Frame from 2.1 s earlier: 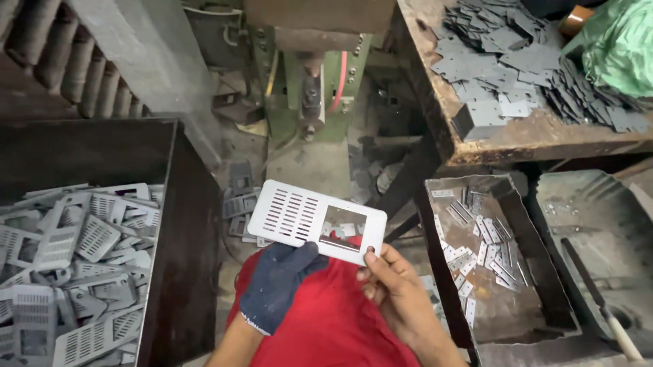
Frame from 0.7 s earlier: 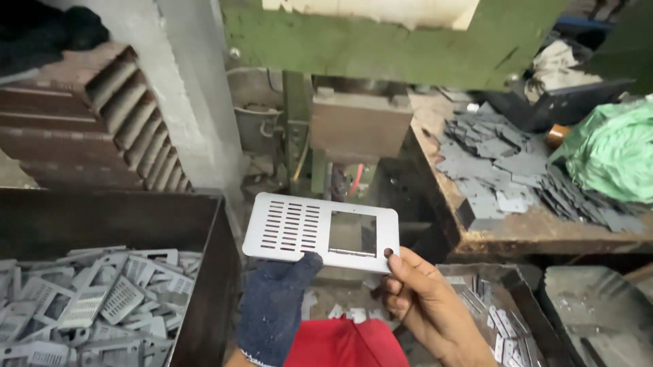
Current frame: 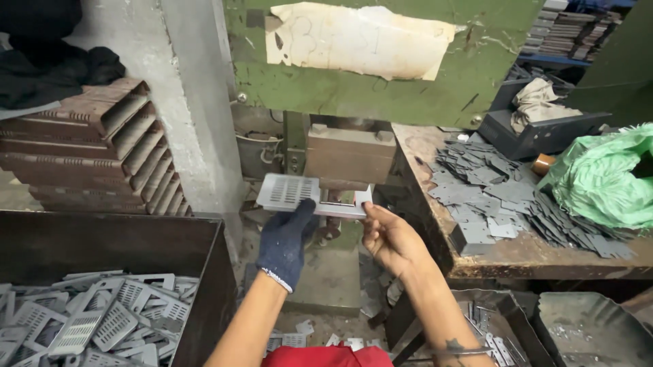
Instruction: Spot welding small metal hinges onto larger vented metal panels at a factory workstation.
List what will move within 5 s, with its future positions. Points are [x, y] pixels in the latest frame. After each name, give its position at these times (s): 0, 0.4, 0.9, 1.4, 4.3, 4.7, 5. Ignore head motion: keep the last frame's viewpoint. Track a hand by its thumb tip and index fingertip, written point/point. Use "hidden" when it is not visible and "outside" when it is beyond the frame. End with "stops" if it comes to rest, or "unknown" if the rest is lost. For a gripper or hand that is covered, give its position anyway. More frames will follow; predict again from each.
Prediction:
vented gray metal panel: [314, 198] [317, 196] [306, 201] [320, 205] hidden [337, 320] [347, 296]
small square gray metal plate: [475, 230] [475, 230] [475, 230] [475, 230] [485, 231] [405, 256] [356, 320]
left hand: [308, 203]/[310, 204] [309, 206]/[309, 202] [311, 209]/[310, 203] [298, 213]/[297, 205] unknown
right hand: [371, 205]/[371, 207] [373, 206]/[373, 209] [373, 208]/[374, 213] [380, 210]/[376, 213] [480, 235]/[513, 228] [409, 281]/[433, 241] [363, 354]/[380, 297]

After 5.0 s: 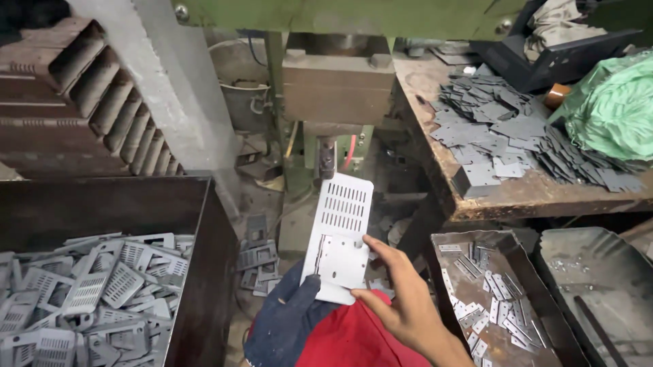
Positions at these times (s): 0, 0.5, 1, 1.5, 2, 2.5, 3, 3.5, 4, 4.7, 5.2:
vented gray metal panel: [338, 239] [347, 239] [355, 246] [356, 242] [356, 241] [357, 241] [357, 241] [359, 241] [365, 238] [340, 161] [342, 157]
small square gray metal plate: [344, 262] [344, 265] [351, 271] [350, 269] [349, 268] [350, 268] [350, 268] [351, 268] [356, 264] [335, 172] [338, 169]
left hand: [313, 280]/[324, 256] [321, 282]/[330, 261] [326, 283]/[334, 265] [325, 283]/[330, 266] [325, 282]/[330, 266] [326, 282]/[332, 267] [326, 281]/[332, 265] [327, 281]/[333, 264] [329, 277]/[337, 261] [311, 182]/[316, 172] [315, 180]/[319, 173]
right hand: [355, 293]/[371, 238] [363, 283]/[386, 231] [379, 254]/[375, 246] [378, 254]/[374, 246] [379, 252]/[374, 245] [380, 252]/[375, 244] [381, 253]/[377, 245] [381, 254]/[379, 246] [389, 251]/[387, 244] [362, 158]/[361, 160] [365, 155]/[362, 156]

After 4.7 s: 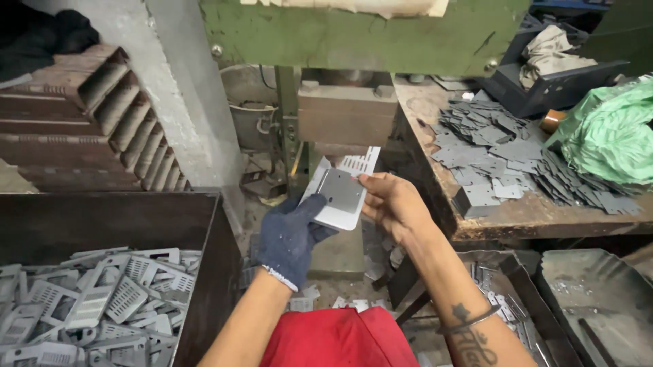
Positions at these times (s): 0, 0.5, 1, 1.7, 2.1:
right hand: [366, 179]/[365, 181] [368, 177]/[366, 177] [368, 177]/[366, 177] [369, 170]/[366, 169] [373, 172]/[379, 171]

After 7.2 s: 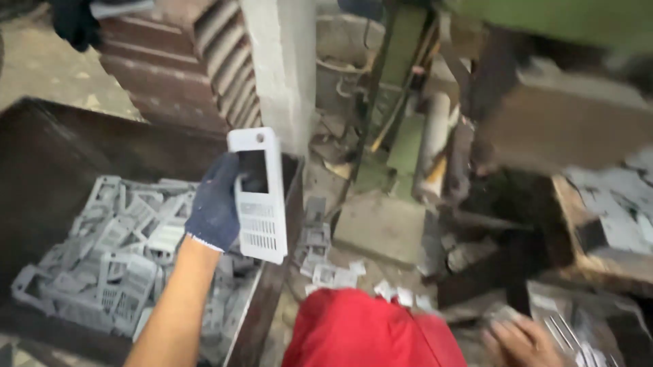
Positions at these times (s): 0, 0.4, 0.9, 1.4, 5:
vented gray metal panel: [259, 196] [389, 343] [411, 365] [422, 351] [428, 282]
small metal hinge: hidden [401, 307] [432, 337] [448, 333] [453, 313]
left hand: [239, 160]/[254, 165] [394, 282]/[400, 290] [432, 313]/[443, 304] [452, 298]/[457, 296] [427, 319]/[429, 317]

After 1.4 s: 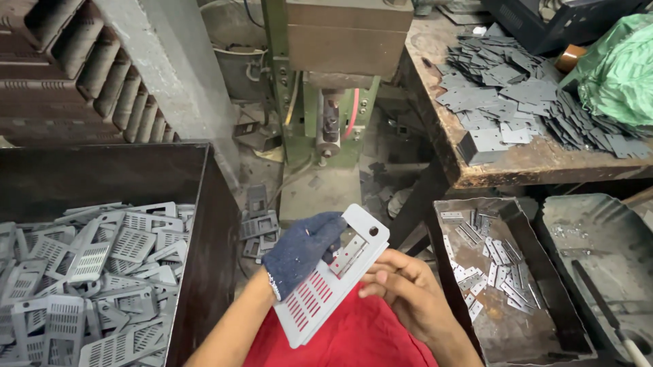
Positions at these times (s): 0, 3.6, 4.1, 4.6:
vented gray metal panel: [331, 277] [322, 219] [344, 221] [334, 207]
small metal hinge: [348, 255] [347, 236] [368, 240] [362, 224]
left hand: [343, 225]/[353, 224] [326, 249]/[330, 247] [339, 248]/[343, 245] [337, 239]/[342, 234]

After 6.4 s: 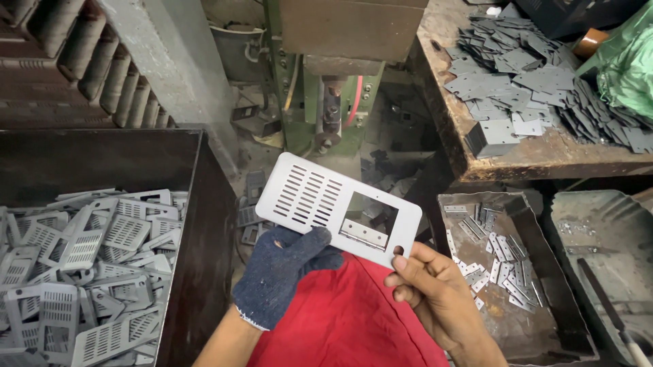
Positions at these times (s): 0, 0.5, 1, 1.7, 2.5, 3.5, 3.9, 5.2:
vented gray metal panel: [339, 211] [334, 207] [303, 153] [308, 118] [309, 102] [325, 107] [315, 96] [348, 284]
small metal hinge: [364, 234] [362, 227] [337, 170] [333, 132] hidden hidden hidden hidden
left hand: [320, 234]/[329, 228] [319, 229]/[328, 218] [288, 181]/[296, 164] [288, 133]/[296, 132] [301, 96]/[303, 104] [280, 92]/[281, 92] [267, 89]/[272, 87] [247, 244]/[257, 225]
right hand: [402, 260]/[389, 253] [401, 250]/[390, 248] [384, 191]/[373, 186] [374, 147]/[364, 143] [378, 114]/[373, 115] [392, 121]/[386, 121] [383, 117]/[379, 116] [505, 144]/[537, 137]

